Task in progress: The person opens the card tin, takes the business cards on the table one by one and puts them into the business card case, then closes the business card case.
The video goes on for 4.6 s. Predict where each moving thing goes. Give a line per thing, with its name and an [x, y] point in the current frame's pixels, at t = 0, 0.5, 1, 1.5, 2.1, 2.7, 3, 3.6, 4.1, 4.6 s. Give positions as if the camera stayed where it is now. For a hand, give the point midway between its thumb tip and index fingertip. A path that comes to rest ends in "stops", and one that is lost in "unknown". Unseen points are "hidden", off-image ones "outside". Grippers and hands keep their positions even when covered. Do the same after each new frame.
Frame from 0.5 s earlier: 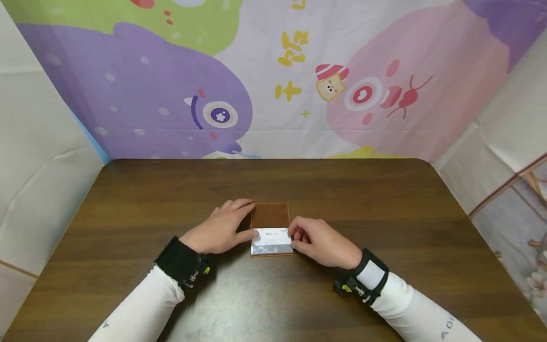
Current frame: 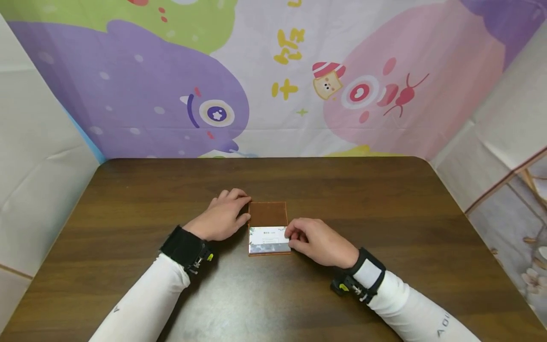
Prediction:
left hand: [250, 205] [248, 204] [248, 205] [249, 209] [250, 218] [248, 228] [249, 232] [251, 237] [252, 238] [256, 233]

